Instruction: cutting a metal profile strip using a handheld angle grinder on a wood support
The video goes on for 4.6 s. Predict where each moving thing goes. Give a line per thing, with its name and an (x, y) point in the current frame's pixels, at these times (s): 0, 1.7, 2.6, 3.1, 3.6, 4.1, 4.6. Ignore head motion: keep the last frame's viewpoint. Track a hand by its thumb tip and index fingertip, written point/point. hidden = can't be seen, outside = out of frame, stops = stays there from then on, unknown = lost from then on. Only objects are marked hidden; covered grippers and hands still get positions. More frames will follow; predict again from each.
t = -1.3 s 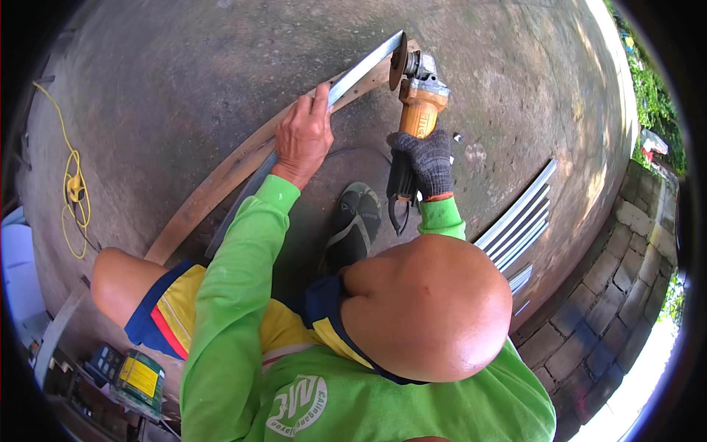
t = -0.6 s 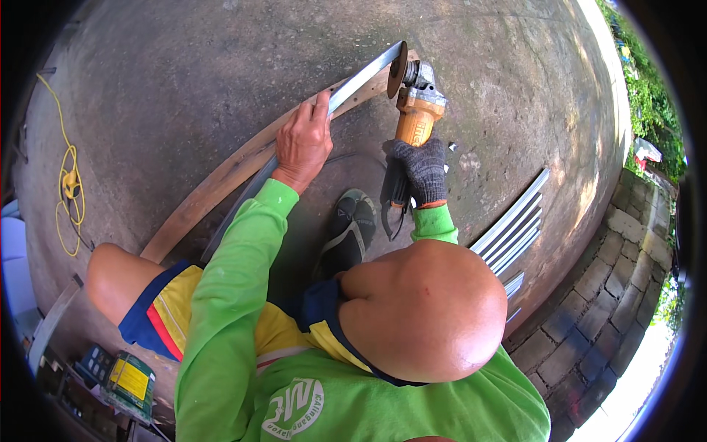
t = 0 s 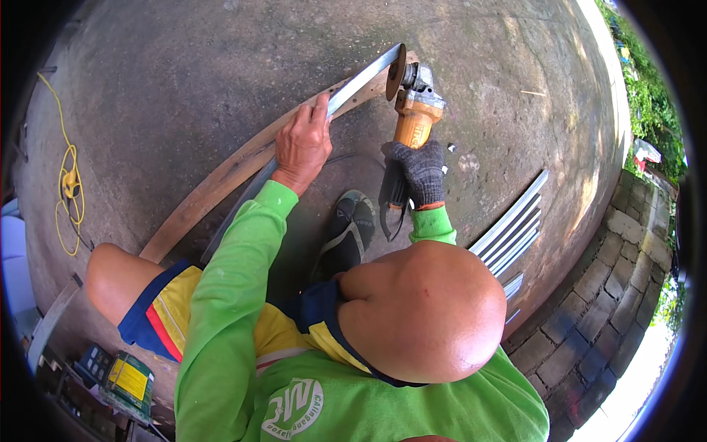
right hand: (382, 148)/(403, 135) (384, 150)/(402, 141) (387, 154)/(406, 145) (386, 155)/(407, 142) (389, 153)/(409, 140) (389, 155)/(410, 140) (397, 153)/(410, 144)

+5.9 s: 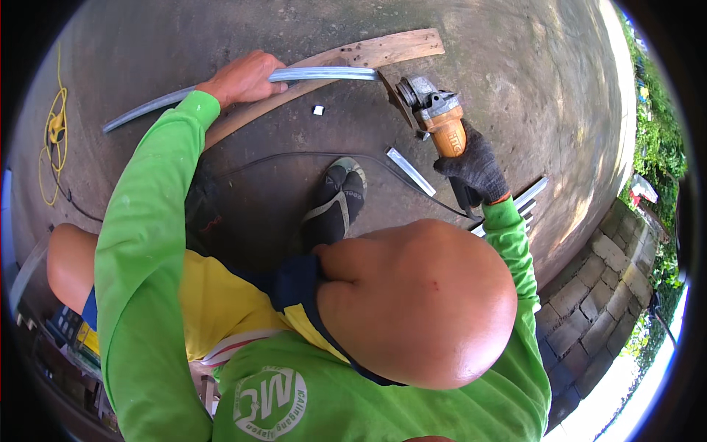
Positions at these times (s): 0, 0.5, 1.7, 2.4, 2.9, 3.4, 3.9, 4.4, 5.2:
orange angle grinder: (447, 135) (450, 133) (448, 132) (452, 134) (478, 168) (506, 167) (496, 205) (497, 212) (498, 206)
left hand: (282, 85)/(282, 78) (278, 95)/(281, 86) (281, 89)/(280, 81) (280, 83)/(278, 74) (301, 83)/(281, 69) (287, 80)/(271, 69) (309, 117)/(307, 102) (384, 153)/(384, 121) (270, 96)/(261, 101)
right hand: (438, 163)/(445, 128) (442, 162)/(446, 125) (438, 162)/(441, 126) (408, 243)/(420, 202) (386, 247)/(413, 240) (437, 211)/(433, 196) (489, 215)/(483, 194) (489, 221)/(482, 199) (491, 214)/(484, 187)

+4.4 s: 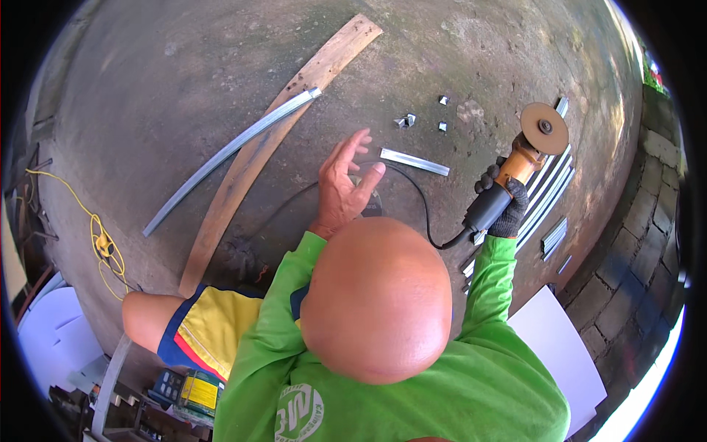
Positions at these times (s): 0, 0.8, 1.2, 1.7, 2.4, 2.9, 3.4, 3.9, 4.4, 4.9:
orange angle grinder: (518, 168) (512, 164) (517, 178) (518, 178) (491, 125) (505, 124) (501, 127) (468, 111) (418, 58) (407, 69)
long metal profile strip: (226, 150) (226, 150) (226, 150) (226, 150) (220, 159) (82, 151) (238, 170) (246, 176) (257, 165) (267, 150)
left hand: (371, 165)/(357, 134) (251, 162)/(247, 169) (399, 173)/(407, 155) (269, 153)/(266, 156) (175, 173)/(179, 178) (64, 112)/(70, 124) (266, 147)/(251, 131) (275, 147)/(260, 124) (281, 140)/(269, 113) (292, 139)/(280, 110)
right hand: (511, 183)/(499, 159) (506, 177)/(492, 148) (509, 193)/(497, 164) (509, 193)/(500, 164) (484, 140)/(470, 112) (496, 141)/(482, 108) (490, 147)/(478, 114) (456, 127)/(445, 105) (401, 84)/(400, 77) (374, 63)/(395, 57)

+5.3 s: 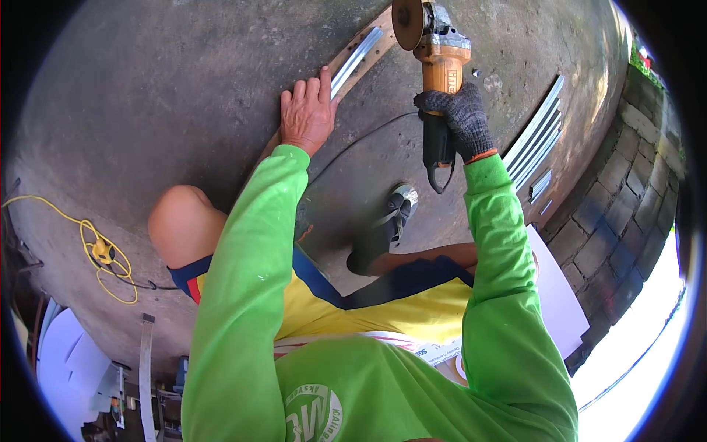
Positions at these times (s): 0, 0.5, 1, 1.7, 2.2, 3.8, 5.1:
orange angle grinder: (442, 75) (428, 75) (428, 76) (425, 79) (425, 80) (425, 80) (425, 72)

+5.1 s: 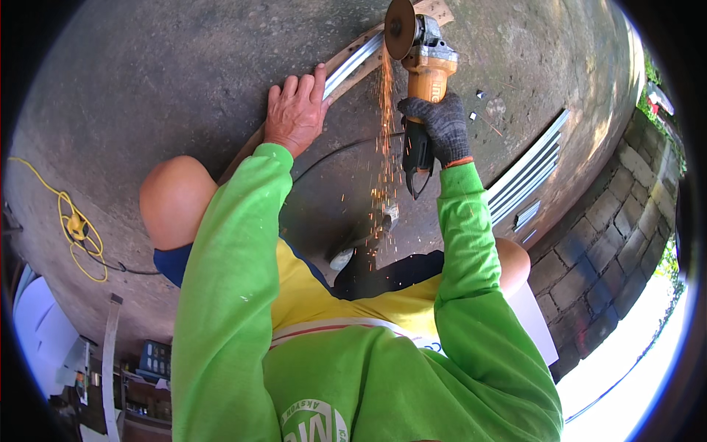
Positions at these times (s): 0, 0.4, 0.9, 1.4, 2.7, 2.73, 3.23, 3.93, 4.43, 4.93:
right hand: (401, 106)/(413, 100) (400, 107)/(413, 102) (398, 113)/(411, 106) (397, 115)/(411, 110) (393, 118)/(406, 112) (393, 116)/(405, 110) (394, 111)/(406, 105) stops

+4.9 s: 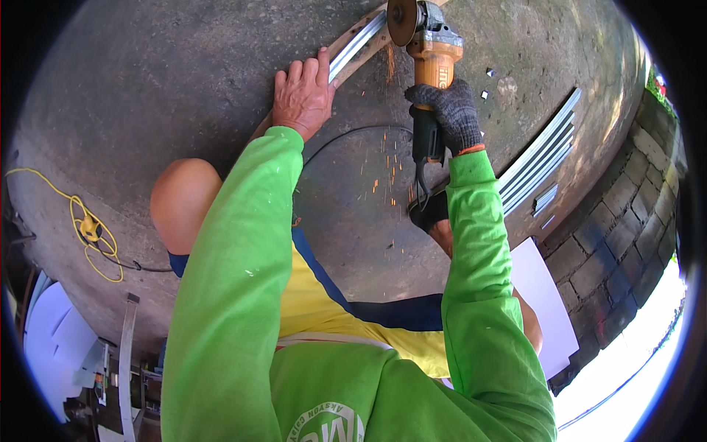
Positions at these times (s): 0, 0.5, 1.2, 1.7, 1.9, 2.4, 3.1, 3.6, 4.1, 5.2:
orange angle grinder: (433, 72) (436, 70) (438, 65) (438, 65) (437, 63) (437, 58) (436, 69) (438, 72) (438, 63) (437, 69)
right hand: (408, 93)/(419, 88) (410, 91)/(422, 87) (412, 88)/(423, 85) (414, 87)/(424, 84) (413, 85)/(424, 80) (413, 80)/(424, 76) (413, 92)/(425, 87) (413, 94)/(426, 89) (412, 84)/(423, 83) (412, 88)/(424, 87)

